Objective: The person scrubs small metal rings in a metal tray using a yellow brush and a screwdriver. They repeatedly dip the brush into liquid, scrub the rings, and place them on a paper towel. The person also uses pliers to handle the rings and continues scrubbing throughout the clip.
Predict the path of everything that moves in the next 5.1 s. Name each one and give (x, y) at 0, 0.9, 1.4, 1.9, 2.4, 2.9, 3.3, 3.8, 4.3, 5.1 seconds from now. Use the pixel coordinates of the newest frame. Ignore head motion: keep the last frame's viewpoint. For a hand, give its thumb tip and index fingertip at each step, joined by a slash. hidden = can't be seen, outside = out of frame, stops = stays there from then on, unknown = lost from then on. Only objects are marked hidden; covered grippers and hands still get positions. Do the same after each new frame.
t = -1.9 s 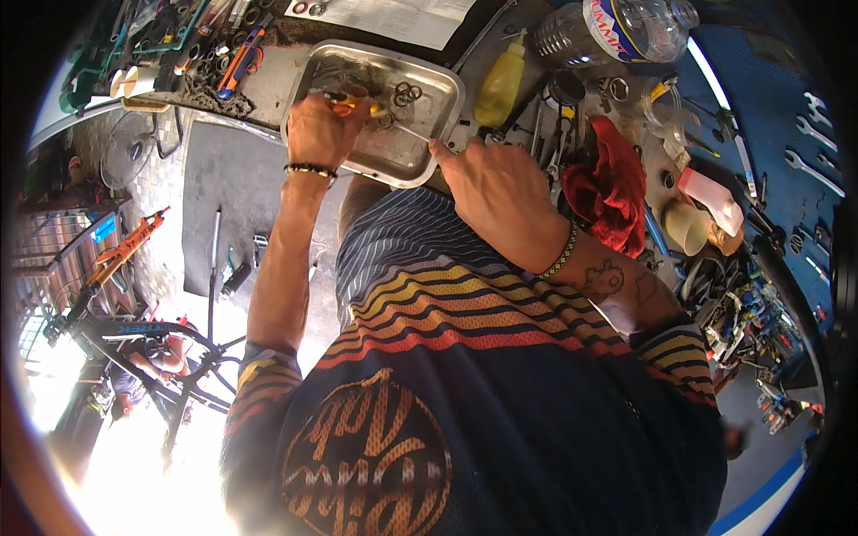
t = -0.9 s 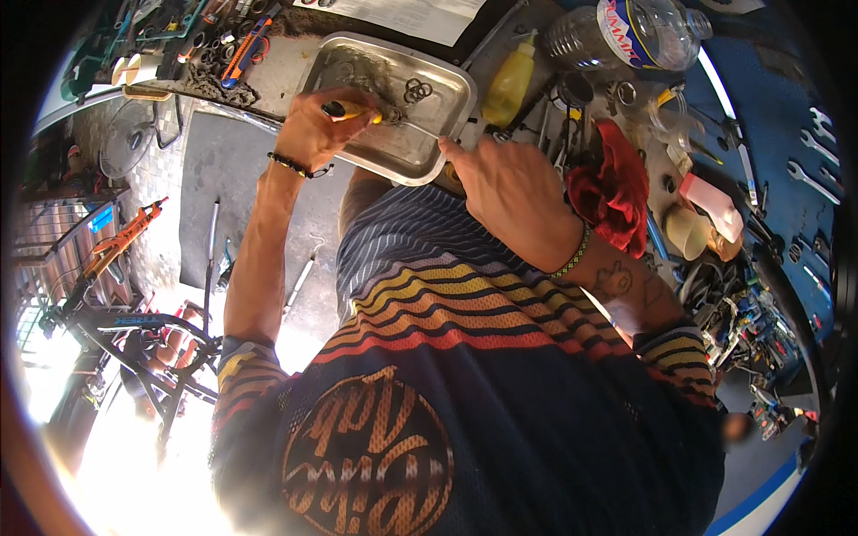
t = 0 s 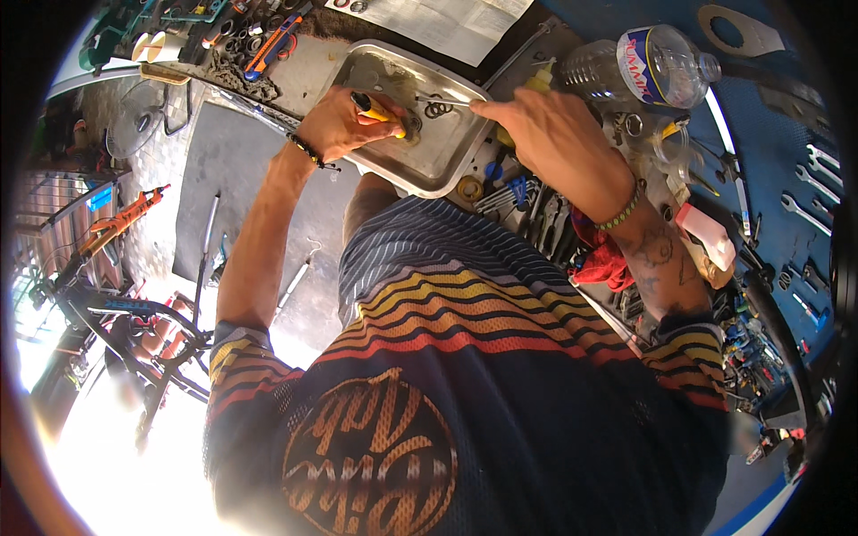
yellow brush with black-tipped handle: (381, 114) (382, 126) (389, 117) (402, 122) (374, 105) (383, 101) (370, 104) (374, 101) (382, 105) (380, 119)
thin screwdriver: (468, 105) (467, 143) (465, 141) (463, 137) (462, 138) (474, 144) (453, 146) (445, 138) (459, 151) (457, 152)
left hand: (398, 129)/(400, 116) (396, 137)/(397, 120) (405, 134)/(406, 120) (417, 133)/(423, 118) (381, 122)/(394, 107) (394, 114)/(396, 100) (382, 112)/(387, 99) (388, 106)/(387, 91) (396, 112)/(395, 99) (393, 133)/(396, 108)
right hand: (511, 124)/(485, 109) (517, 171)/(482, 146) (495, 160)/(488, 146) (484, 155)/(489, 153) (491, 160)/(481, 148) (509, 172)/(485, 147) (492, 178)/(465, 152) (480, 178)/(454, 142) (495, 185)/(474, 153) (493, 194)/(471, 156)

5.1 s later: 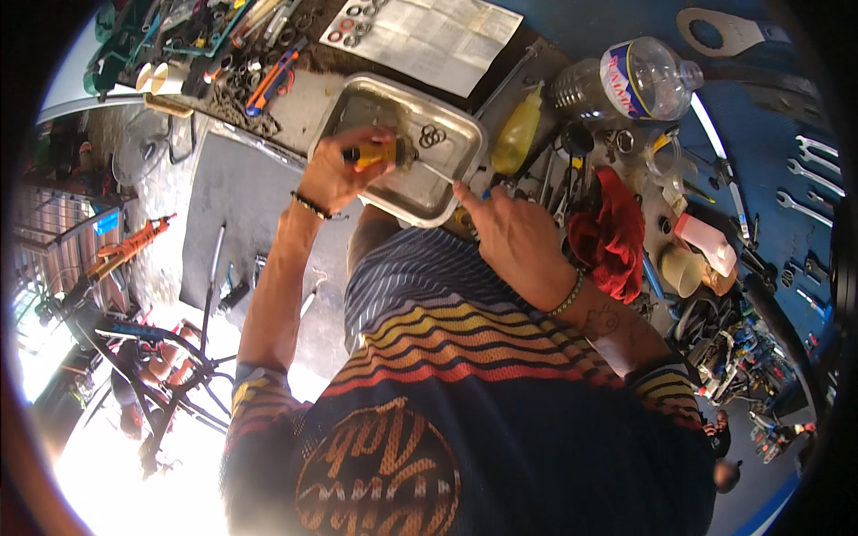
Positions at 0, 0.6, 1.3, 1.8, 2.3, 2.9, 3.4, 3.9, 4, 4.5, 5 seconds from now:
yellow brush with black-tipped handle: (377, 153) (381, 160) (384, 164) (381, 156) (380, 160) (378, 156) (384, 163) (375, 151) (380, 157) (382, 140) (388, 140)
left hand: (390, 165)/(391, 141) (401, 164)/(398, 152) (405, 169)/(401, 155) (401, 159)/(399, 146) (401, 165)/(400, 151) (399, 161)/(391, 145) (409, 179)/(407, 162) (397, 154)/(390, 141) (402, 159)/(395, 147) (405, 143)/(389, 138) (407, 138)/(382, 140)
right hand: (489, 221)/(466, 185) (475, 210)/(464, 185) (488, 216)/(460, 181) (486, 214)/(460, 181) (478, 209)/(463, 184) (479, 206)/(463, 181) (479, 208)/(462, 181) (481, 213)/(465, 186) stops

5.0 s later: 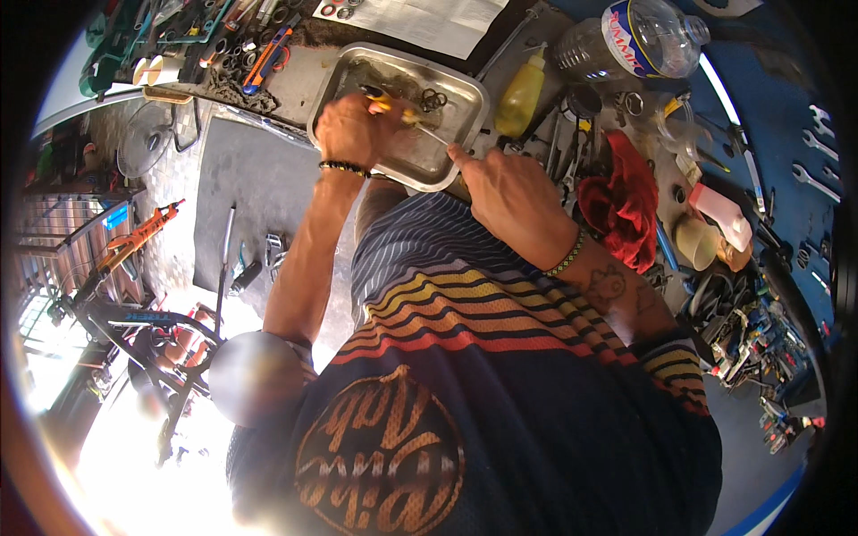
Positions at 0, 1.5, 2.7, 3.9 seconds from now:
yellow brush with black-tipped handle: (389, 107) (393, 108) (388, 109) (361, 101)
left hand: (408, 104)/(383, 108) (421, 110)/(397, 109) (407, 112)/(378, 119) (381, 101)/(367, 94)

